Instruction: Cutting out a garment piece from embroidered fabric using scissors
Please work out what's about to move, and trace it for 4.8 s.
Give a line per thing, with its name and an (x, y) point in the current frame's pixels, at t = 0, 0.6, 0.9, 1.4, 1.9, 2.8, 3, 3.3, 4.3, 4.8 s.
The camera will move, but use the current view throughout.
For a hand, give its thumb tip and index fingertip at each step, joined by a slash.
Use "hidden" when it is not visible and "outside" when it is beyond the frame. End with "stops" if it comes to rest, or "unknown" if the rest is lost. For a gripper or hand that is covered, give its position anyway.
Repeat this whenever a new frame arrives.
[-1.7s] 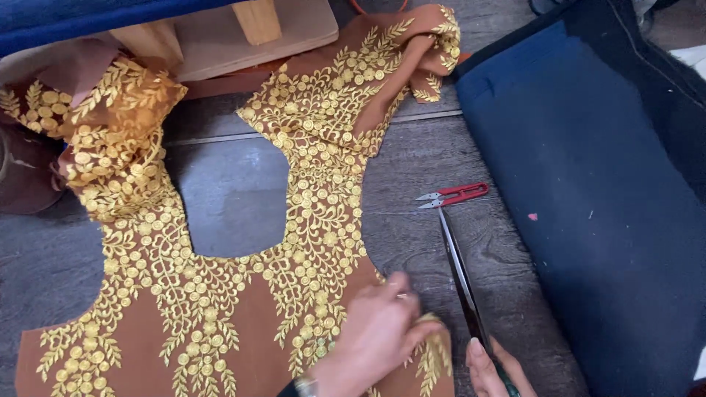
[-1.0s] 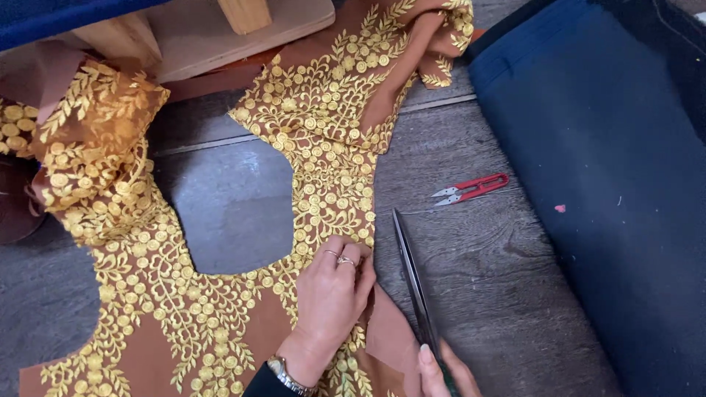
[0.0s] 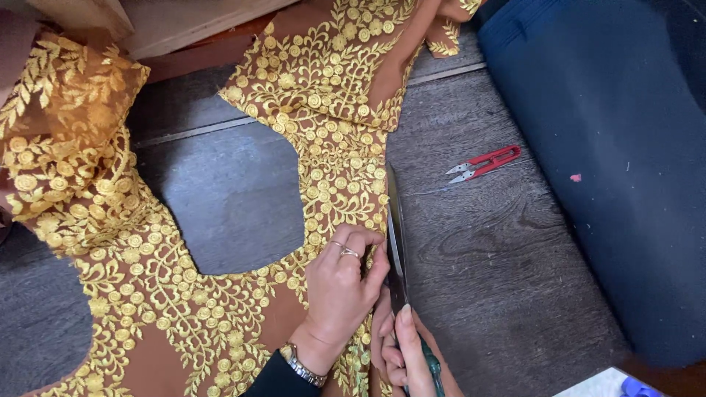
large green-handled scissors: (402, 303) (399, 301) (397, 300) (396, 294) (469, 279) (259, 324) (217, 324) outside outside outside
brown fabric with gold embroidery: (232, 307) (232, 306) (232, 306) (231, 304) (248, 311) stops
left hand: (380, 245)/(378, 242) (379, 244)/(378, 240) (379, 243)/(377, 241) (378, 242)/(377, 240) (406, 261)/(391, 236) outside outside outside outside outside
right hand: (405, 309)/(383, 332) (398, 313)/(378, 328) (396, 308)/(379, 337) (395, 296)/(382, 334) (484, 292)/(449, 307) (254, 350)/(275, 333) (208, 354)/(234, 341) outside outside outside

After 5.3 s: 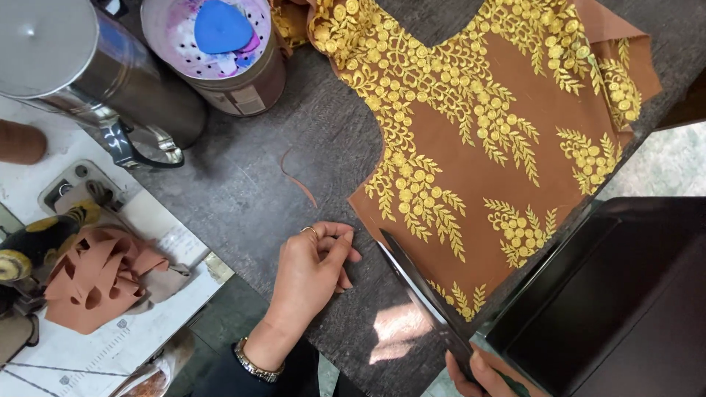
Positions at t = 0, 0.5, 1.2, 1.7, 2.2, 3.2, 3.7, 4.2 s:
large green-handled scissors: (470, 337) (443, 323) (443, 320) (443, 322) (445, 321) (431, 298) (426, 292) (433, 259)
left hand: (351, 233)/(354, 239) (353, 232)/(356, 239) (354, 231)/(357, 236) (366, 232)/(360, 238) (363, 236)/(364, 241) (361, 243)/(363, 244) (361, 244)/(362, 244) (275, 200)/(276, 189)

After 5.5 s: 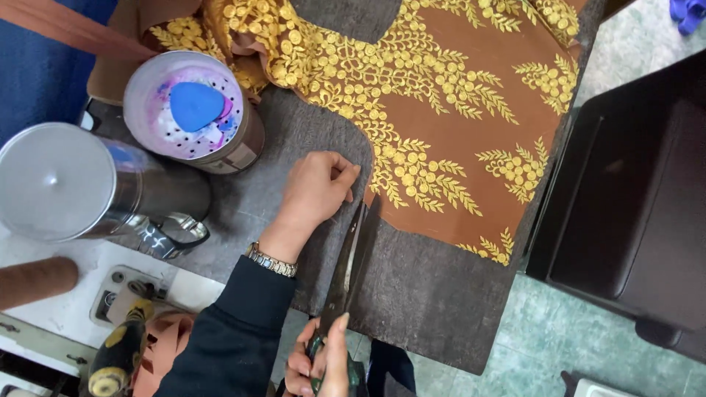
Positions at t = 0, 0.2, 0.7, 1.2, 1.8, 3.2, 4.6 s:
large green-handled scissors: (334, 309) (328, 298) (330, 298) (330, 297) (333, 295) (348, 290) (353, 280)
left hand: (355, 166)/(351, 184) (362, 169)/(356, 188) (365, 173)/(359, 188) (363, 176)/(359, 189) (363, 177)/(360, 188) (359, 198)/(360, 197) (359, 191)/(355, 191)
right hand: (345, 317)/(305, 339) (333, 305)/(298, 329) (334, 306)/(300, 335) (328, 300)/(302, 335) (327, 299)/(306, 338) (345, 291)/(323, 327) (354, 279)/(336, 312)

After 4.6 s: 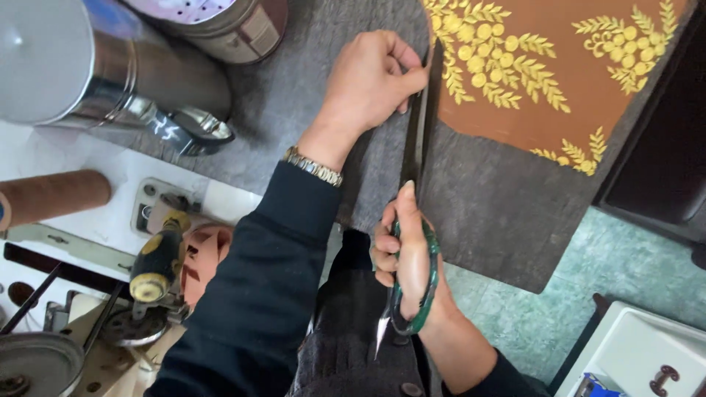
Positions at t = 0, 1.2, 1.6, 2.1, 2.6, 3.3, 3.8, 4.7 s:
large green-handled scissors: (410, 187) (414, 182) (416, 182) (433, 175) (441, 170) (458, 157) (471, 152) (447, 175)
thin brown fabric sliver: (427, 61) (428, 63) (425, 63) (426, 62) (425, 60) (427, 60) (426, 58) (423, 30)
left hand: (418, 77)/(413, 76) (415, 83)/(413, 87) (414, 82)/(412, 86) (413, 83)/(413, 87) (415, 83)/(414, 89) (413, 83)/(415, 87) (414, 85)/(416, 87) (412, 40)/(415, 32)
right hand: (411, 186)/(390, 223) (415, 191)/(392, 227) (417, 190)/(400, 229) (435, 180)/(413, 220) (446, 172)/(428, 219) (467, 160)/(451, 206) (483, 155)/(464, 203) (458, 180)/(432, 225)

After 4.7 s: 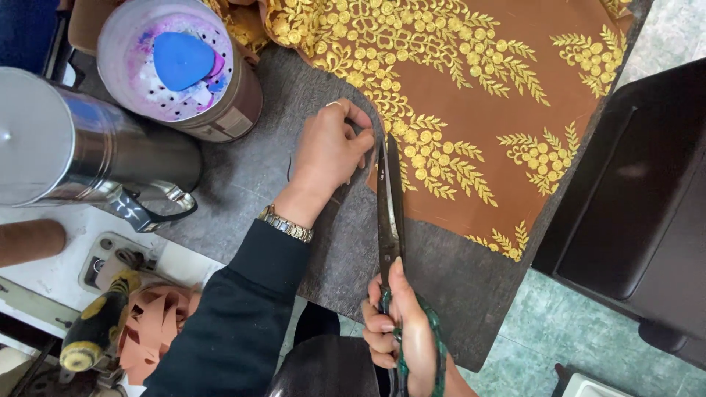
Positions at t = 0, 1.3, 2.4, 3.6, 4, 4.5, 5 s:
large green-handled scissors: (390, 254) (405, 238) (418, 229) (438, 205) (445, 201) (448, 182) (453, 173)
thin brown fabric sliver: (374, 130) (381, 124) (382, 119) (379, 112) stops
left hand: (365, 137)/(367, 131) (381, 129)/(376, 129) (376, 127)/(376, 128) (370, 129)/(375, 128) stops
right hand: (399, 259)/(374, 299) (402, 243)/(402, 286) (417, 235)/(420, 277) (440, 212)/(450, 252) (441, 208)/(460, 245) (451, 196)/(472, 228) (454, 185)/(486, 212)

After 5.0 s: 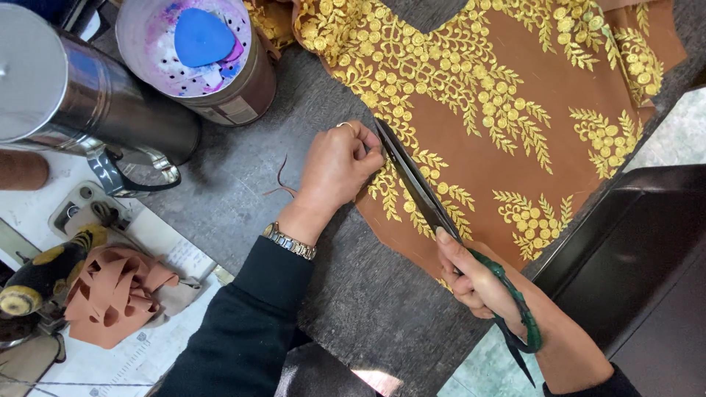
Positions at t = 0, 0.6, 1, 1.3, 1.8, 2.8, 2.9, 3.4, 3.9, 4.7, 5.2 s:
large green-handled scissors: (438, 221) (452, 249) (448, 268) (421, 272) (383, 272) (387, 227) (376, 232) (335, 271) (305, 245) (271, 272) (271, 272)
bunch of salmon-brown fabric scraps: (114, 294) (114, 294) (114, 294) (114, 294) (114, 294) (114, 294) (114, 294) (131, 283) (116, 289) (41, 365) outside
thin brown fabric strip: (279, 175) hidden hidden hidden (305, 205) (227, 245) hidden hidden hidden hidden hidden
thin brown fabric sliver: (379, 141) (344, 175) (322, 196) (301, 216) (310, 186) (222, 249) hidden hidden hidden hidden hidden
left hand: (371, 159)/(375, 154) (333, 185)/(338, 171) (334, 183)/(339, 177) (286, 199)/(310, 171) (305, 221)/(276, 179) (206, 240)/(206, 248) (158, 268)/(160, 277) (135, 284)/(92, 284) (116, 325)/(88, 301) outside outside
right hand: (436, 233)/(461, 268) (459, 266)/(456, 298) (451, 281)/(447, 316) (419, 292)/(406, 317) (382, 286)/(372, 315) (400, 242)/(416, 269) (384, 247)/(412, 274) (329, 285)/(358, 291) (314, 287)/(329, 245) outside/(124, 361) outside

